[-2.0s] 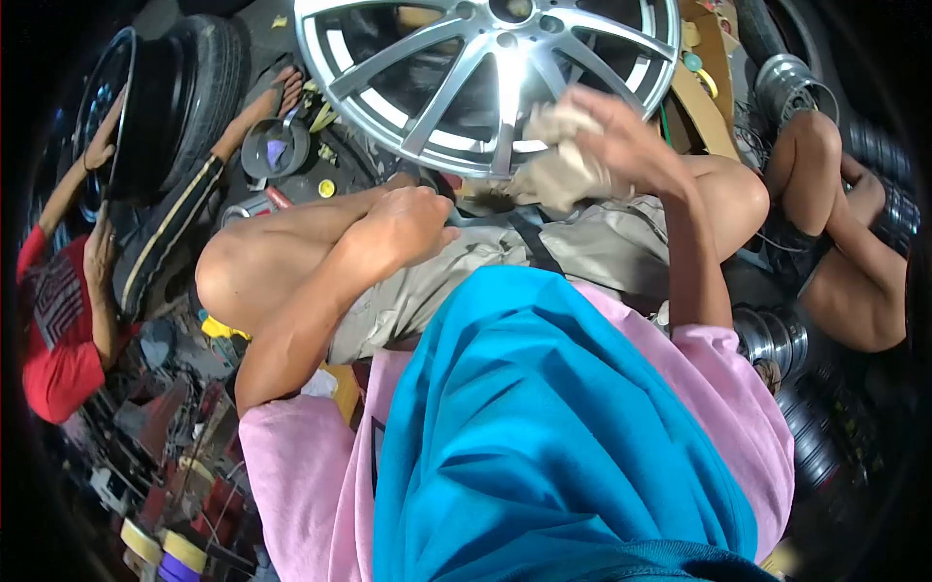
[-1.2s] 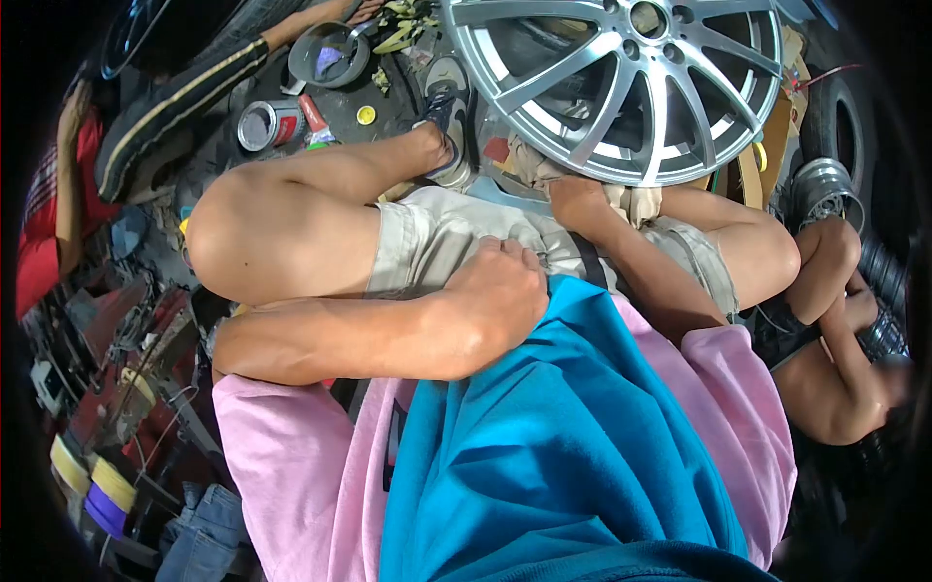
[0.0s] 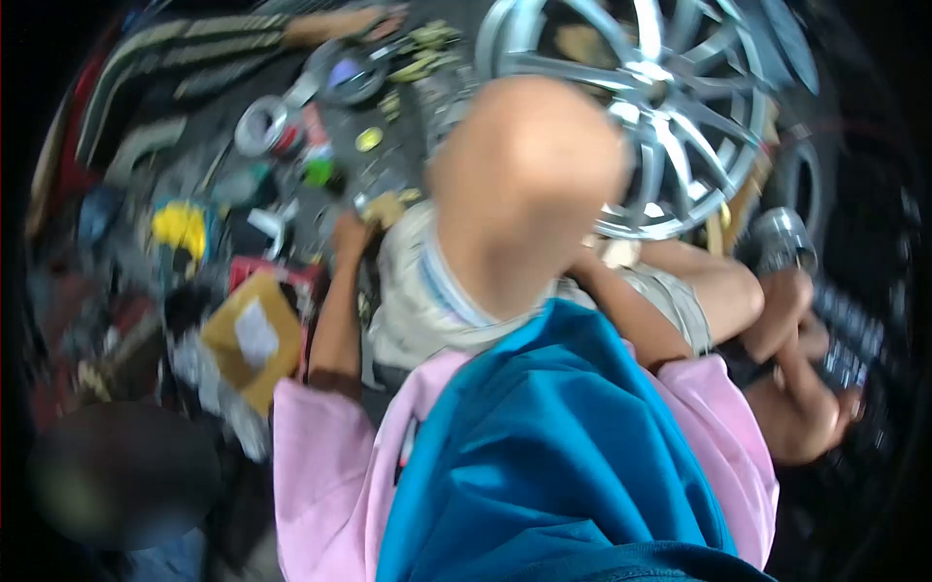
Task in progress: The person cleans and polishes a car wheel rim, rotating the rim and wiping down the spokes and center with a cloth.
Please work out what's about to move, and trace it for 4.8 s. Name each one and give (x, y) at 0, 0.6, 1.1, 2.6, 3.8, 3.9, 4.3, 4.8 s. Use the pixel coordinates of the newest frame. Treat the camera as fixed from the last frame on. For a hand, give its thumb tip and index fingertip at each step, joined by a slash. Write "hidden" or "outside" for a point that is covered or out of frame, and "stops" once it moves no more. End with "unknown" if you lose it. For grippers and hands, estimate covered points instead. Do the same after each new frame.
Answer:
small tan sandpaper piece: (382, 211) (477, 145) (664, 59) hidden hidden hidden hidden hidden
left hand: (380, 219)/(357, 221) (300, 217)/(311, 212) (681, 71)/(661, 58) (674, 82)/(667, 71) (678, 83)/(675, 71) (679, 85)/(678, 72) (668, 80)/(665, 69) (674, 82)/(665, 74)
right hand: (529, 238)/(522, 232) (549, 275)/(545, 265) (572, 252)/(566, 242) (545, 248)/(545, 239) stops

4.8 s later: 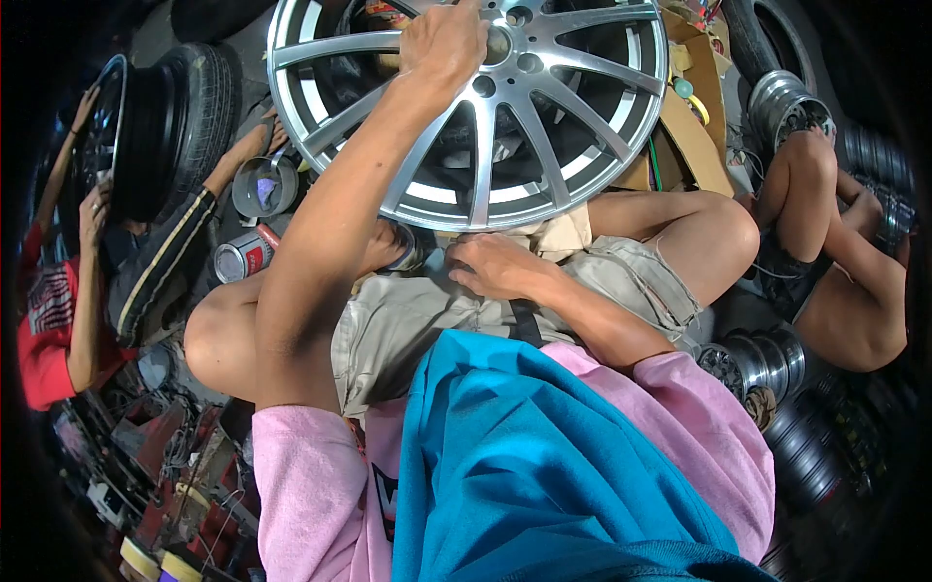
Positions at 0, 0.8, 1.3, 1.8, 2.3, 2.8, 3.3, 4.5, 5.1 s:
left hand: (481, 22)/(471, 20) (481, 18)/(472, 14) (482, 22)/(471, 20) (486, 22)/(481, 13) (482, 19)/(474, 17) (482, 19)/(473, 18) (483, 18)/(474, 13) (190, 176)/(197, 171) (314, 250)/(315, 249)
right hand: (455, 276)/(458, 263) (455, 277)/(458, 263) (457, 275)/(460, 264) (458, 275)/(462, 266) (458, 274)/(462, 265) (461, 274)/(461, 265) (459, 275)/(463, 264) (326, 255)/(322, 246) (342, 222)/(339, 198)

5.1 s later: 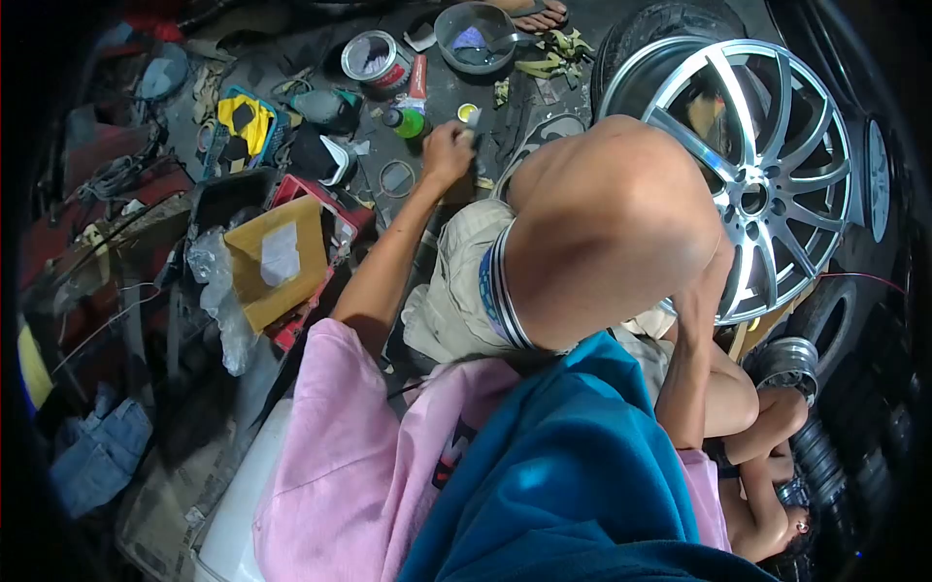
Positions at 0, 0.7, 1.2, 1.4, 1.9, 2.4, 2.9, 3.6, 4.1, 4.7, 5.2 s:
left hand: (468, 133)/(464, 132) (458, 143)/(452, 143) (463, 116)/(461, 118) (460, 112)/(459, 116) (460, 115)/(459, 119) (723, 52)/(720, 42) (783, 204)/(785, 195) (786, 193)/(787, 190) (784, 190)/(785, 189) (783, 186)/(782, 183) (797, 208)/(802, 203)
right hand: (664, 214)/(672, 195) (605, 268)/(613, 242) (601, 269)/(607, 245) (600, 271)/(606, 247) (601, 271)/(606, 250) (629, 295)/(622, 288) (638, 299)/(629, 292) (628, 292)/(624, 285) (626, 291)/(622, 283) stops

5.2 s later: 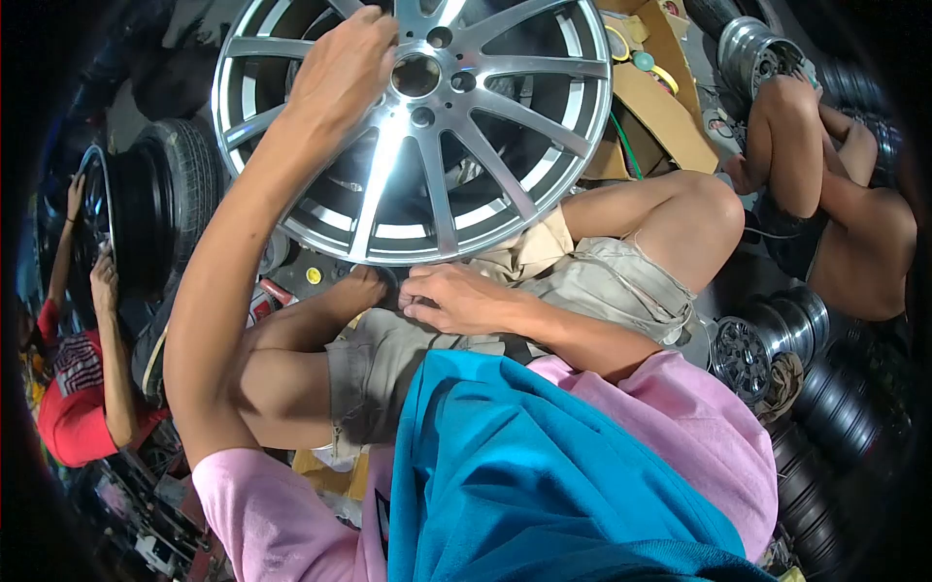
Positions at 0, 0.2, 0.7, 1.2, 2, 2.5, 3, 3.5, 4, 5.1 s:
beige cloth: (530, 250) (530, 250) (530, 250) (530, 250) (530, 250) (530, 250) (530, 250) (507, 270) (540, 272) (427, 310)
thin small stick: hidden hidden (356, 215) (346, 229) (333, 250) (194, 254) hidden hidden hidden hidden
left hand: (392, 43)/(392, 29) (352, 89)/(349, 79) (336, 228)/(333, 214) (301, 259)/(296, 251) (316, 289)/(315, 285) (198, 265)/(206, 261) (340, 299)/(341, 298) (335, 297)/(337, 294) (325, 291)/(326, 290) (171, 395)/(172, 374)
right hand: (414, 313)/(411, 307) (414, 317)/(415, 312) (377, 310)/(378, 304) (338, 290)/(340, 287) (344, 283)/(346, 269) (396, 341)/(394, 330) (475, 279)/(476, 265) (521, 287)/(528, 272) (564, 301)/(579, 287) (441, 327)/(457, 318)

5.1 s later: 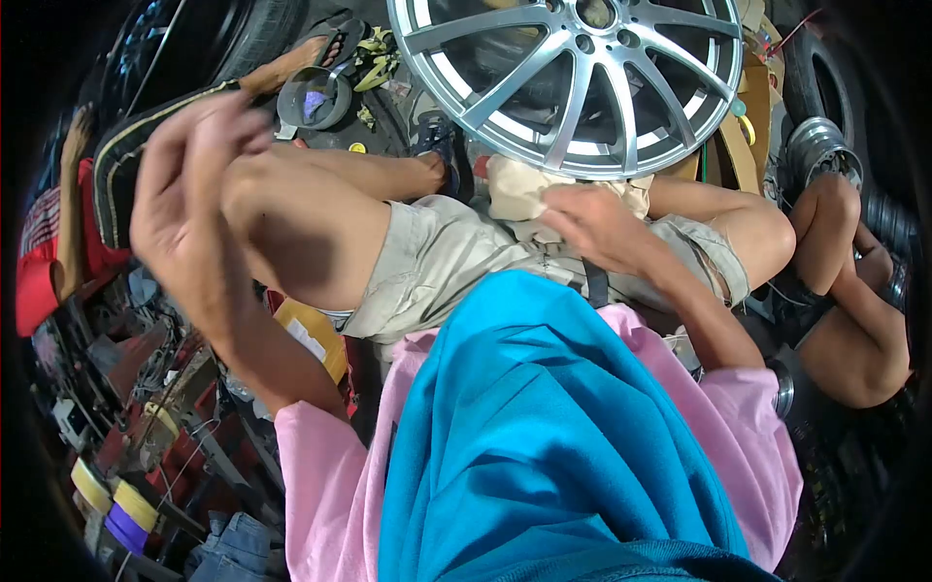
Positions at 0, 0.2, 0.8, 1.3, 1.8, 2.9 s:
beige cloth: (546, 194) (560, 184) (620, 151) (600, 135) (508, 127) (548, 67)
left hand: (211, 119)/(227, 99) (557, 198)/(564, 134) (610, 111)/(600, 136) (592, 187)/(620, 153) (542, 29)/(534, 16) (582, 5)/outside
right hand: (546, 219)/(558, 219) (604, 214)/(618, 209) (733, 85)/(687, 67) (690, 52)/(638, 49) (489, 274)/(463, 221) (557, 85)/(534, 70)

